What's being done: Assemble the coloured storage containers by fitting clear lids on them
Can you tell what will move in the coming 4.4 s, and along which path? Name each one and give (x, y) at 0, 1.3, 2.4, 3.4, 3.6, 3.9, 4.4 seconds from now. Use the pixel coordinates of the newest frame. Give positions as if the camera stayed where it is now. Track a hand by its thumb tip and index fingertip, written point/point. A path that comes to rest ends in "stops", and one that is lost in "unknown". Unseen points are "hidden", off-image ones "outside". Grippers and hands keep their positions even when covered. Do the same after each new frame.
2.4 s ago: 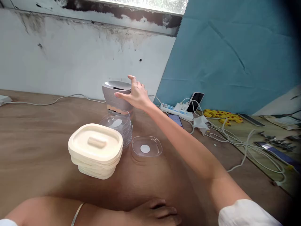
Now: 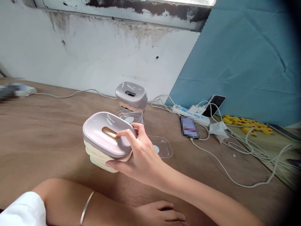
grey slotted container: (109, 134) (154, 133) (156, 178) stops
cream plastic base tray: (103, 151) (128, 144) (154, 178) (151, 177) stops
clear lid with round sticker: (159, 148) (159, 148) (159, 148) (159, 148) (160, 147) (161, 145) (177, 146)
right hand: (108, 165)/(116, 137) (158, 162)/(167, 140) (167, 206)/(164, 166) (171, 150)/(170, 153) (169, 159)/(167, 148) (169, 155)/(168, 153) (189, 138)/(180, 136)

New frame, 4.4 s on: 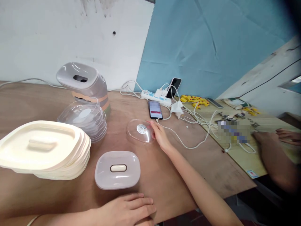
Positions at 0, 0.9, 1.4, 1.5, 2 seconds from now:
grey slotted container: (118, 169) (118, 169) (116, 173) (117, 173) (125, 150)
cream plastic base tray: (119, 168) hidden hidden hidden (127, 149)
clear lid with round sticker: (141, 131) (114, 167) (118, 169) (118, 169) (126, 146)
right hand: (151, 121)/(145, 120) (120, 195)/(114, 151) (123, 198)/(117, 153) (125, 194)/(117, 153) (128, 169)/(127, 135)

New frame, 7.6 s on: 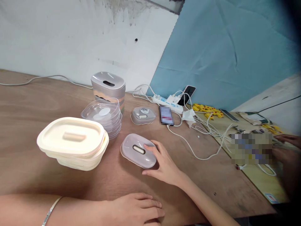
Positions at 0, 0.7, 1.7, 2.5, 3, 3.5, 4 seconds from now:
grey slotted container: (139, 151) (136, 148) (136, 151) (134, 151) (135, 148) (133, 151) (132, 154)
cream plastic base tray: (138, 150) (136, 148) (131, 159) (134, 152) (129, 159) (129, 159) (127, 162)
right hand: (143, 172)/(144, 146) (136, 165)/(135, 135) (136, 170)/(133, 136) (135, 173)/(132, 136) (133, 166)/(134, 134) (132, 170)/(132, 137) (131, 174)/(131, 139)

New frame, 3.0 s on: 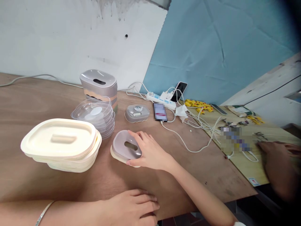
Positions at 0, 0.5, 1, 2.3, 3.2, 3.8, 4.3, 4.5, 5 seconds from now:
grey slotted container: (128, 146) (127, 149) (125, 152) (124, 154) (124, 154) (124, 154) (124, 154) (122, 159) (124, 160)
clear lid with round sticker: (92, 110) (92, 110) (92, 110) (92, 110) (123, 90) (128, 147) (130, 151) (126, 156) (126, 158)
left hand: outside/(156, 220) outside/(155, 220) outside/(153, 220) outside/(154, 219) (154, 216)/(158, 208) (153, 216)/(157, 208) (150, 215)/(157, 207) (151, 213)/(158, 207) (151, 215)/(158, 210)
right hand: (128, 164)/(128, 132) (127, 168)/(125, 135) (126, 172)/(124, 137) (119, 173)/(124, 135) (147, 109)/(146, 108) (145, 140)/(140, 135) (135, 163)/(142, 138) (132, 169)/(137, 144) (130, 178)/(140, 142)

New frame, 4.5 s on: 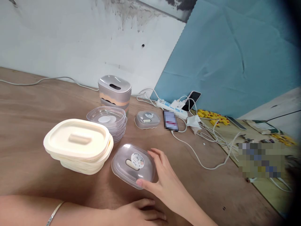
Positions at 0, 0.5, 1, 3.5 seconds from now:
grey slotted container: (133, 166) (133, 168) (136, 165) (152, 104)
clear lid with round sticker: (135, 163) (135, 166) (139, 162) (153, 101)
left hand: outside outside outside/(168, 225) (157, 212)/(162, 212)
right hand: (141, 179)/(147, 153) (139, 189)/(150, 150) (139, 184)/(140, 149) (113, 96)/(121, 73)

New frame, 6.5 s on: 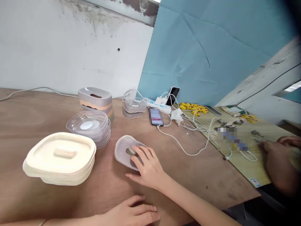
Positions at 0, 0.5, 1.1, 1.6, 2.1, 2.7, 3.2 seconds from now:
grey slotted container: (130, 153) (136, 145) (129, 151) (130, 159) (130, 160) (129, 163) (129, 163)
cream plastic base tray: (128, 153) (127, 158) (127, 158) (129, 160) (130, 158) (128, 161) (128, 161)
left hand: outside/(160, 217) (152, 224)/(159, 217) (154, 225)/(160, 217) outside/(159, 217) outside (154, 225)/(159, 217) outside/(158, 218)
right hand: (128, 171)/(131, 159) (135, 155)/(142, 136) (131, 166)/(134, 146) (135, 187)/(133, 164) (135, 180)/(132, 175) (116, 144)/(113, 133) (105, 128)/(94, 130)

